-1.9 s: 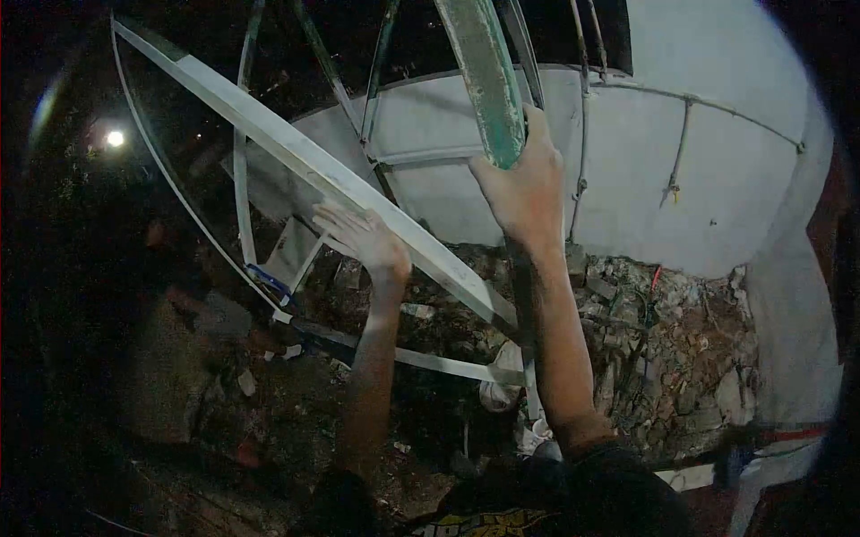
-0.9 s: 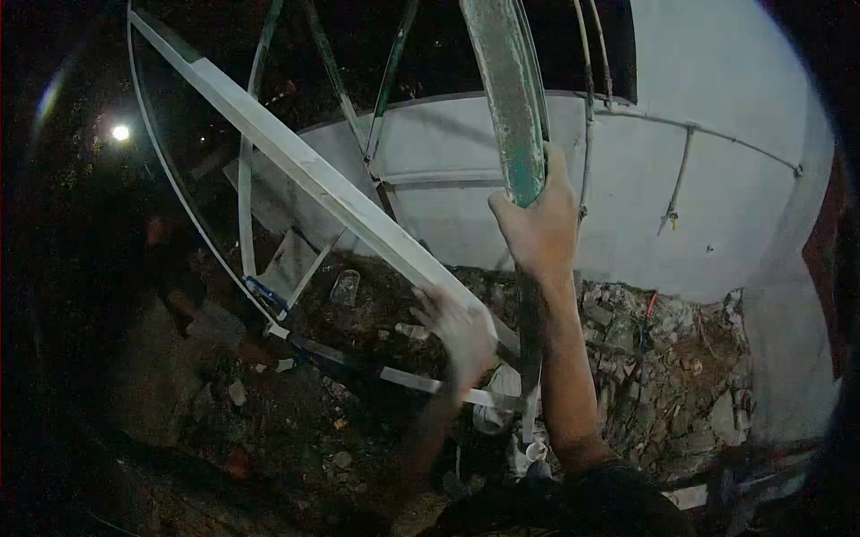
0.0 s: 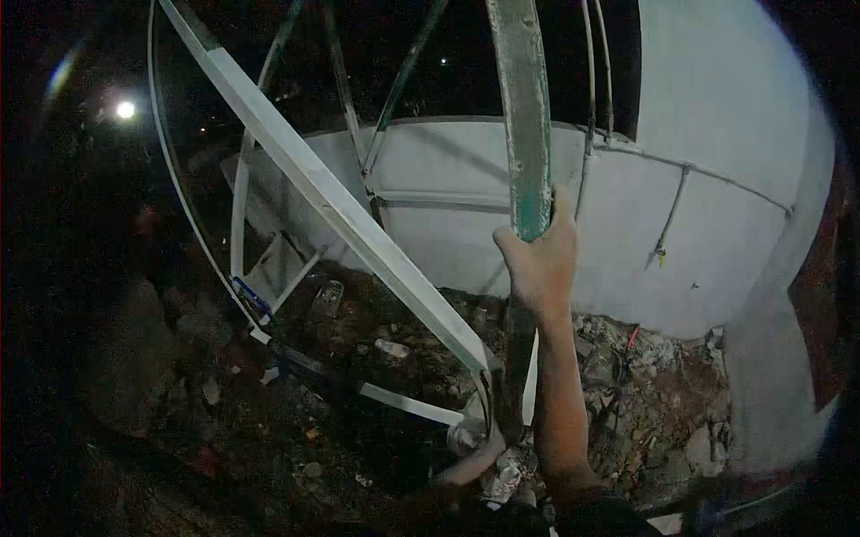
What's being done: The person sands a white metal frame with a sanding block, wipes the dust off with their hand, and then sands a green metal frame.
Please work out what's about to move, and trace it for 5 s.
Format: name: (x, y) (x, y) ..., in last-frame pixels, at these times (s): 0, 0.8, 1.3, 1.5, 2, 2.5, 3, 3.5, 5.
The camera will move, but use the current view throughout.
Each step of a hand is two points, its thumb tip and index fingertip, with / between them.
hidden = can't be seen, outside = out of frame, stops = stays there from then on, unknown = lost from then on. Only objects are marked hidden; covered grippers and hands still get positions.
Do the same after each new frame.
sanding block: hidden hidden (228, 38) (235, 45) (237, 53) (240, 62) (243, 72) hidden hidden
left hand: (508, 394)/(489, 370) (252, 103)/(256, 71) (228, 56)/(238, 32) (236, 61)/(240, 45) (368, 246)/(390, 219) (404, 288)/(417, 266) (250, 88)/(257, 73) (447, 380)/(470, 366) (221, 61)/(220, 46)

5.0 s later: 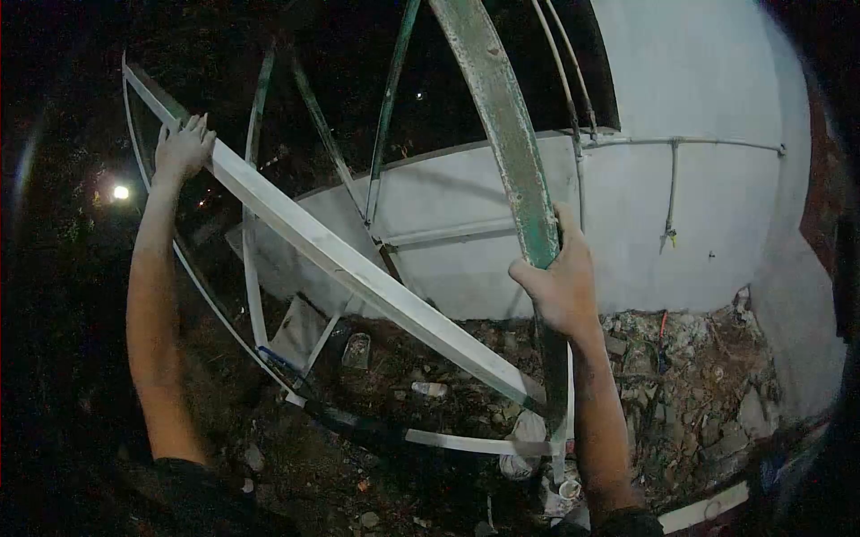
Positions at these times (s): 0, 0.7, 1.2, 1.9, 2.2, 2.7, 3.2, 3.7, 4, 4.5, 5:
left hand: (204, 134)/(201, 120) (207, 140)/(203, 132) (220, 138)/(209, 136) (252, 167)/(242, 154) (305, 211)/(295, 186) (431, 316)/(415, 289) (532, 410)/(521, 393) (508, 375)/(503, 360) (411, 288)/(411, 260) (485, 371)/(486, 348) (520, 434)/(519, 412)

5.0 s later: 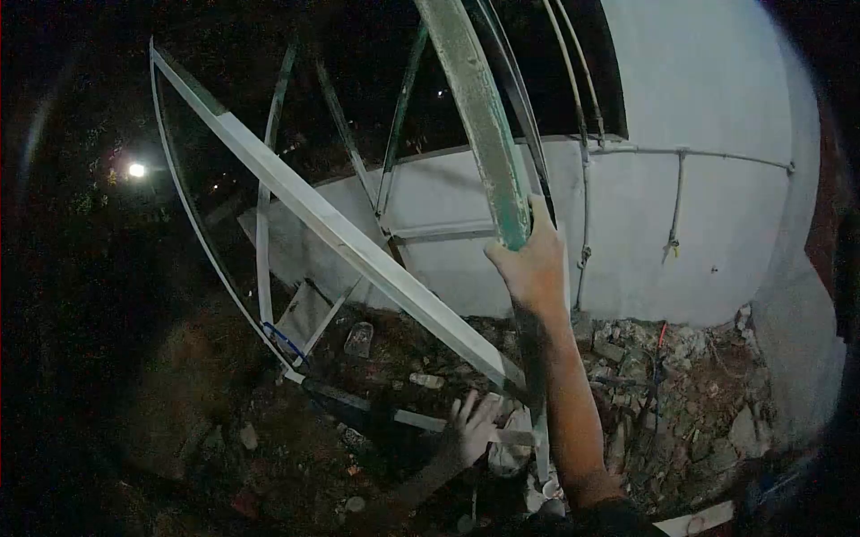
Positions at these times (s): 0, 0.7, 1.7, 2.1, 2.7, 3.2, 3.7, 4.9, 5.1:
left hand: (499, 423)/(499, 401) (496, 363)/(453, 346) (240, 133)/(225, 130) (224, 117)/(212, 116) (276, 162)/(259, 143) (241, 147)/(230, 135) (248, 131)/(241, 115) (244, 137)/(233, 130) (246, 137)/(232, 127)
right hand: (494, 243)/(518, 200) (495, 242)/(519, 199) (508, 250)/(533, 209) (509, 244)/(529, 209) (517, 249)/(544, 197) (507, 254)/(533, 199) (510, 256)/(537, 202) (503, 252)/(538, 201) (499, 246)/(529, 197)

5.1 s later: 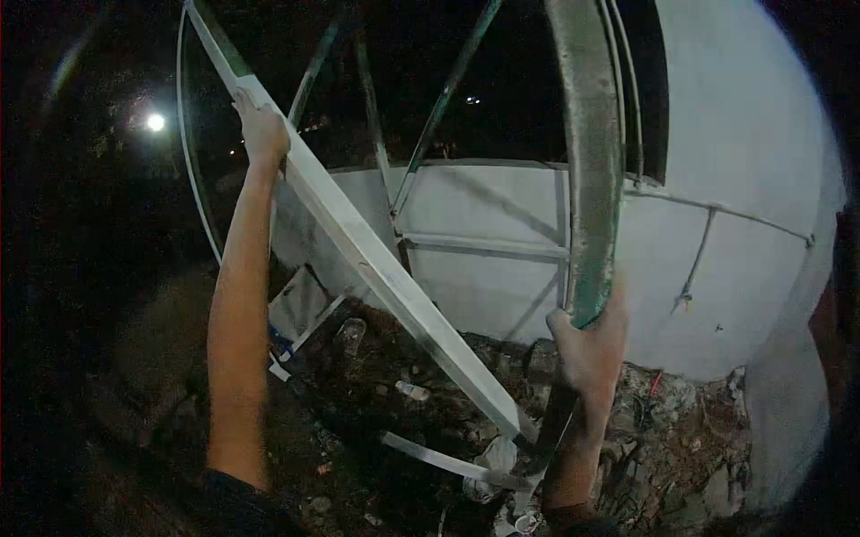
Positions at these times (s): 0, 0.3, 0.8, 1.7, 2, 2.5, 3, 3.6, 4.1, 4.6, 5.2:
sanding block: (243, 97) (248, 91) (311, 191) (472, 394) hidden hidden hidden (501, 465) (563, 474) (590, 467) (513, 442)
left hand: (272, 112)/(258, 98) (268, 114)/(249, 88) (299, 159)/(288, 149) (500, 401)/(470, 378) (372, 235)/(341, 205) (490, 398)/(472, 369) (529, 495)/(529, 489) (500, 454)/(506, 454) (580, 355)/(555, 318) (602, 281)/(597, 272) (443, 315)/(440, 301)
right hand: (560, 310)/(600, 259) (556, 306)/(592, 264) (548, 314)/(581, 266) (552, 313)/(583, 269) (555, 307)/(585, 263) (558, 306)/(589, 263) (555, 306)/(587, 260) (515, 475)/(519, 444) (571, 484)/(566, 476) (593, 478)/(592, 456) (512, 455)/(515, 434)

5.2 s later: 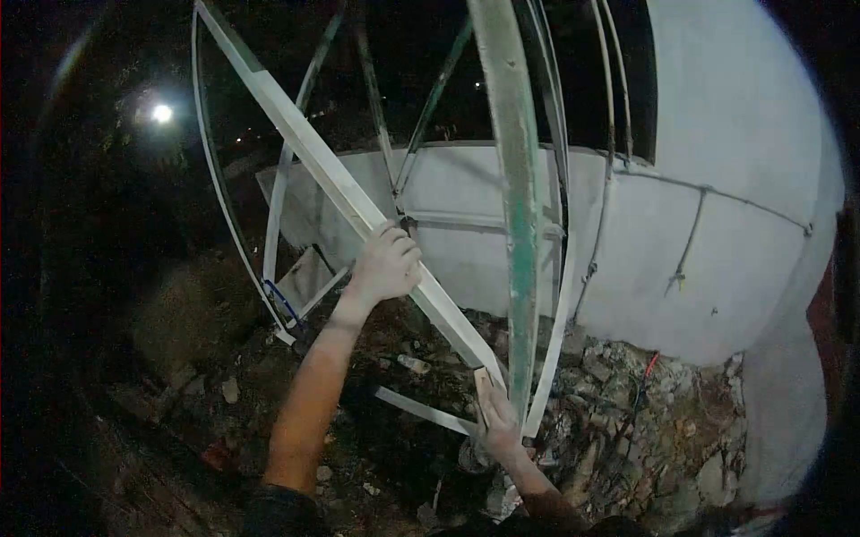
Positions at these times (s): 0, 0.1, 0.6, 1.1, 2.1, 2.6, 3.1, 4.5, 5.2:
sanding block: (482, 391) (475, 375) (478, 352) (492, 365) (389, 227) (353, 192) (368, 209) (299, 134) (296, 139)
left hand: (416, 265)/(414, 252) (411, 268)/(414, 255) (414, 273)/(418, 256) (399, 297)/(401, 273) (354, 360)/(354, 357) (364, 366)/(359, 367) (359, 361)/(355, 367) (354, 361)/(354, 358) (349, 347)/(351, 346)
right hand: (482, 404)/(484, 382) (473, 390)/(475, 370) (468, 363)/(470, 343) (487, 369)/(480, 352) (393, 254)/(371, 227) (363, 220)/(336, 194) (375, 233)/(351, 198) (305, 153)/(285, 116) (289, 145)/(293, 116)

